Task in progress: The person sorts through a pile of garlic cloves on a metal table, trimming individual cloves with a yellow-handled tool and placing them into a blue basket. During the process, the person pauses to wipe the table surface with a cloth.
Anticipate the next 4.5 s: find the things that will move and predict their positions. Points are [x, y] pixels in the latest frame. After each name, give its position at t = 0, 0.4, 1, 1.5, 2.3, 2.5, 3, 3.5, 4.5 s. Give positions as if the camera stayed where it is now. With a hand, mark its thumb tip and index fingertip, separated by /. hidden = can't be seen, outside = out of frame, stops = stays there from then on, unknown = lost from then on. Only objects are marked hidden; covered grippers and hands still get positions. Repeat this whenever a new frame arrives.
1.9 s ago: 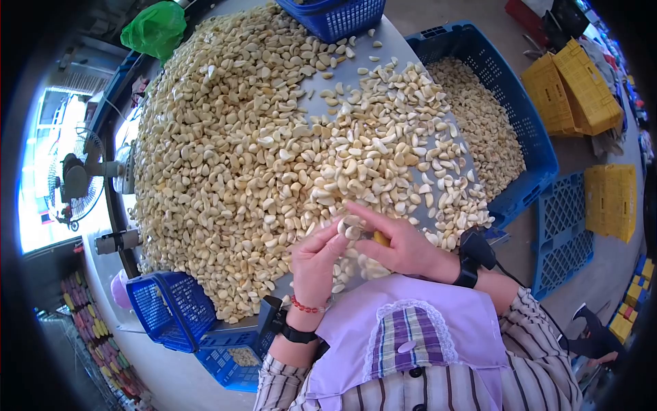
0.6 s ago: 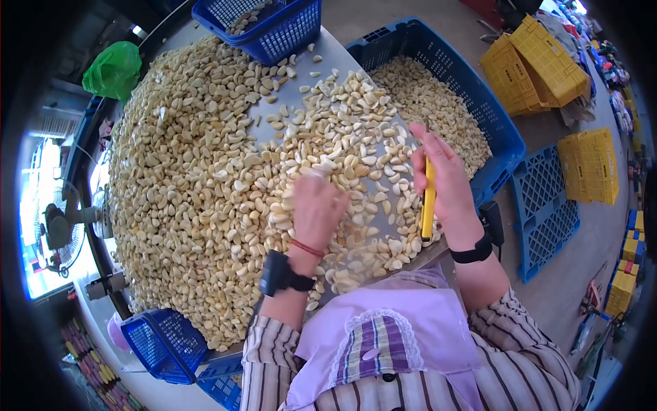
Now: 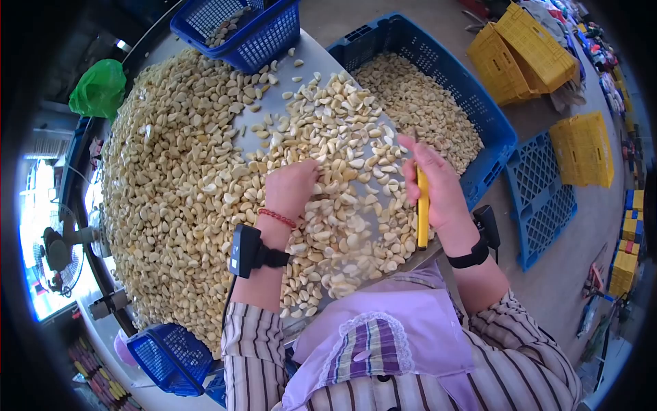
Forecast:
yellow-handled knife: [422, 193] [371, 216] [404, 209] [375, 221] [379, 227] [418, 202] [424, 206] [376, 236] [414, 211]
handful of garlic cloves: hidden hidden hidden hidden [322, 243] [326, 241] [333, 238] [340, 234] [301, 254]
left hand: [312, 172]/[312, 162] [340, 224]/[335, 222] [333, 194]/[327, 188] [343, 225]/[338, 215] [325, 242]/[320, 240] [325, 213]/[326, 216] [327, 197]/[327, 194] [339, 236]/[341, 215] [302, 247]/[314, 239]
right hand: [421, 147]/[400, 144] [356, 222]/[342, 195] [389, 177]/[377, 163] [355, 234]/[342, 194] [366, 218]/[348, 195] [410, 167]/[393, 157] [418, 171]/[401, 159] [358, 246]/[345, 199] [399, 174]/[379, 171]

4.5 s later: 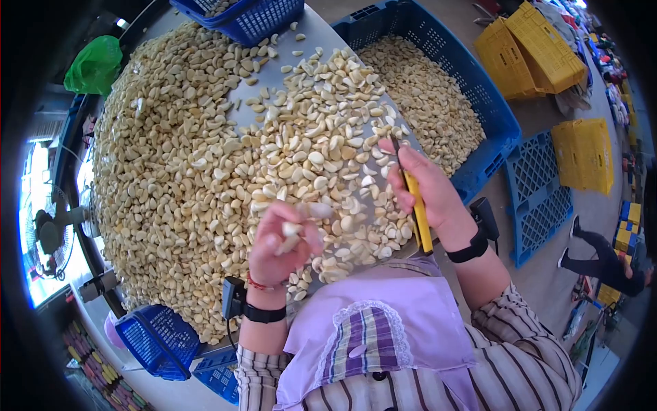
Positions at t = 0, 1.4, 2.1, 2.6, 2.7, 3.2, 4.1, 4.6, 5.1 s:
yellow-handled knife: [415, 195] [396, 223] [421, 177] [339, 252] [339, 253] [368, 244] [342, 224] [349, 222] [323, 243]
handful of garlic cloves: [291, 235] [225, 242] [268, 244] [301, 245] [297, 253] [272, 281] hidden hidden [270, 237]
left hand: [293, 227]/[306, 219] [215, 237]/[213, 218] [288, 235]/[286, 222] [301, 256]/[297, 239] [302, 257]/[298, 245] [275, 276]/[264, 267] [264, 212]/[259, 202] [267, 202]/[260, 199] [267, 224]/[274, 216]
right hand: [401, 154]/[380, 150] [350, 246]/[328, 212] [391, 161]/[394, 138] [319, 267]/[304, 220] [321, 270]/[304, 223] [329, 223]/[316, 206] [310, 227]/[305, 202] [316, 219]/[311, 198] [302, 256]/[292, 207]

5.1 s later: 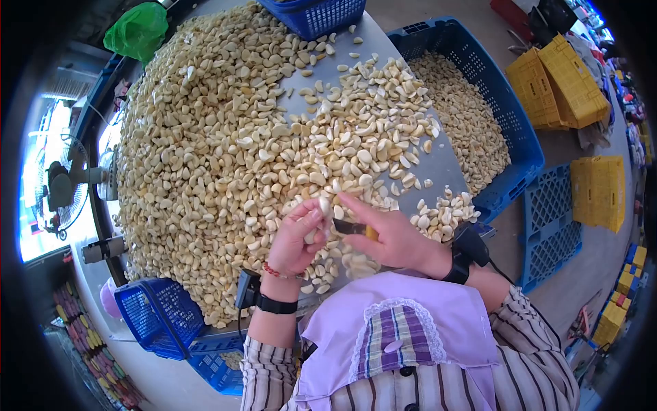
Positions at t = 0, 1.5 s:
yellow-handled knife: [372, 233] [392, 229]
handful of garlic cloves: [316, 222] [288, 245]
left hand: [316, 209]/[323, 202] [288, 248]/[284, 240]
right hand: [350, 242]/[345, 195] [368, 210]/[360, 191]

